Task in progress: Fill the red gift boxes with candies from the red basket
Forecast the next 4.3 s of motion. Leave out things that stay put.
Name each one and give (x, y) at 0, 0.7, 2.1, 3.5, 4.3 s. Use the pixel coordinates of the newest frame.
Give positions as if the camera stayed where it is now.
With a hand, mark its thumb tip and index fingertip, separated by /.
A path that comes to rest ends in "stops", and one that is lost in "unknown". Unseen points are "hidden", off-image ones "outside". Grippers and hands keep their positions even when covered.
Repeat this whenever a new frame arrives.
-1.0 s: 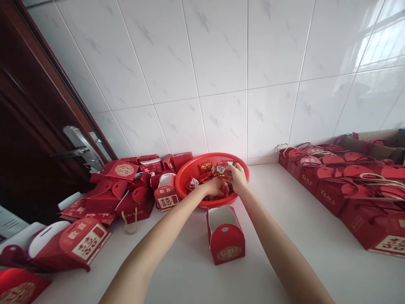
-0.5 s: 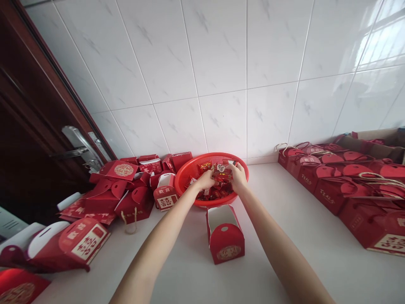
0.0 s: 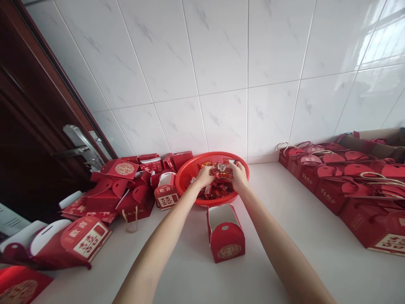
handful of red candy packets: (223, 171) (224, 170) (225, 184) (231, 202) (228, 220)
left hand: (213, 178)/(220, 171) (211, 164)/(211, 156) (213, 215)/(214, 220) (220, 238)/(221, 206) (220, 239)/(225, 205)
right hand: (227, 166)/(233, 166) (227, 165)/(232, 164) (222, 197)/(218, 181) (229, 210)/(235, 204) (227, 215)/(222, 204)

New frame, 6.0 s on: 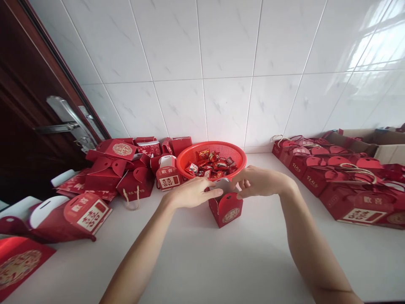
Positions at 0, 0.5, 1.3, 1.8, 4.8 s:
small red gift box with round gold emblem: (226, 207) (225, 210) (231, 214) (233, 213) hidden
left hand: (224, 191)/(218, 197) (225, 197)/(223, 192) (232, 185)/(225, 197) (232, 202)/(227, 198) unknown
right hand: (238, 197)/(234, 196) (236, 209)/(238, 210) (238, 202)/(242, 197) (239, 197)/(232, 197) unknown

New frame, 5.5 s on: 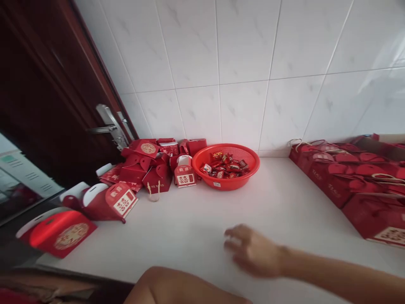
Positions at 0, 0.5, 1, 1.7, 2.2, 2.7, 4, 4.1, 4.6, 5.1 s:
red gift box with double-happiness label and cord handles: (113, 202) (113, 202) (113, 202) (121, 202) (212, 193) (230, 210) (229, 205) stops
right hand: (233, 250)/(227, 248) (166, 302)/(167, 296) outside/(166, 303) outside/(165, 302) outside (229, 195)/(225, 201) (254, 199)/(246, 196) (253, 199)/(246, 196) (235, 170)/(233, 171) (229, 182)/(225, 178)

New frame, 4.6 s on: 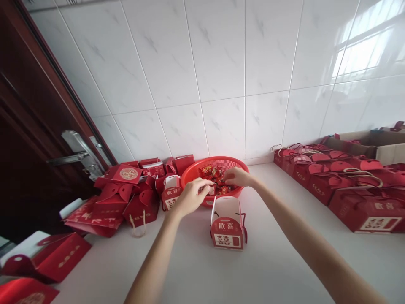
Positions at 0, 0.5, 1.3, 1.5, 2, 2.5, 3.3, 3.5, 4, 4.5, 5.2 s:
red plastic basket: (215, 179) (215, 179) (215, 179) (215, 179) (215, 179) (215, 179) (215, 179) (215, 179) (223, 178) stops
left hand: (210, 186)/(214, 185) (207, 192)/(212, 196) (209, 193)/(213, 199) (208, 193)/(213, 198) (209, 193)/(213, 199) (213, 190)/(212, 187) (200, 182)/(194, 189) (202, 183)/(196, 190) (205, 183)/(207, 182) (208, 182)/(207, 185) (215, 181)/(211, 180)
right hand: (227, 183)/(225, 184) (222, 196)/(218, 193) (220, 195)/(222, 192) (222, 200)/(218, 196) (219, 195)/(215, 190) (211, 180)/(211, 174) (220, 202)/(220, 197) (224, 201)/(224, 198) (223, 199)/(217, 197) (217, 178)/(218, 178) (220, 174)/(219, 177)

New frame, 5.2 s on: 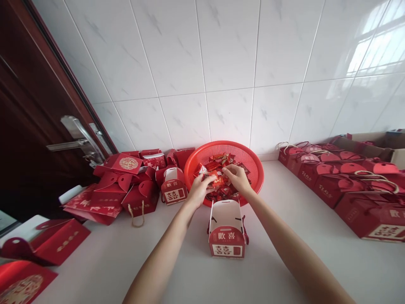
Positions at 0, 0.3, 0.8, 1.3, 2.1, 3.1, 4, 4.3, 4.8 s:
red plastic basket: (224, 172) (224, 173) (229, 167) (229, 165) (226, 162) (232, 164) (225, 158) stops
bunch of small wrapped candies: (208, 175) (207, 176) (210, 179) (211, 176) (212, 181) (212, 185) (217, 197) stops
left hand: (217, 176)/(213, 176) (207, 174)/(204, 176) (213, 177)/(208, 177) (214, 175)/(210, 174) (215, 178)/(211, 177) (216, 183)/(215, 181) (224, 196)/(223, 193) stops
right hand: (222, 169)/(222, 173) (225, 184)/(223, 180) (219, 194)/(218, 184) (219, 182)/(219, 175) (220, 174)/(219, 177) (233, 191)/(233, 196) (235, 179)/(232, 178) (237, 164)/(238, 157) (236, 156)/(235, 160)

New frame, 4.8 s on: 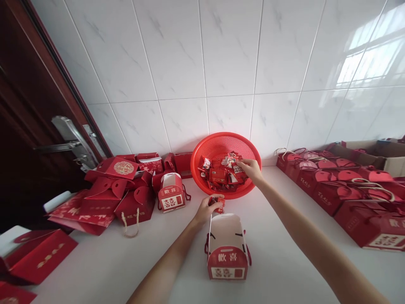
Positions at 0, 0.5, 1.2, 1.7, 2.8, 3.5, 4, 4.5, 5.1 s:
red gift box with double-happiness label and cord handles: (227, 251) (227, 251) (227, 251) (227, 251) (227, 251) (226, 239) (233, 245) (233, 242) (235, 240)
red plastic basket: (226, 165) (234, 181) stops
bunch of small wrapped candies: (218, 203) (222, 201) (210, 191) (205, 190) hidden hidden hidden hidden hidden
red snack packet with cartoon print: (233, 164) (231, 179) (232, 175) (232, 181) (245, 185) (222, 205) (230, 232) (226, 236) (234, 231)
left hand: (225, 203)/(223, 198) (230, 203)/(229, 195) (219, 187)/(217, 183) (220, 184)/(216, 190) (229, 222)/(236, 217) (218, 242)/(220, 220) (221, 254)/(233, 216) (220, 250)/(237, 210) (221, 243)/(232, 206)
right hand: (237, 162)/(235, 166) (233, 171)/(229, 170) (234, 164)/(241, 175) (239, 167)/(236, 177) (250, 169)/(252, 181) (233, 197)/(244, 201) (236, 220)/(229, 228) (242, 242)/(243, 261) (241, 217)/(231, 215)

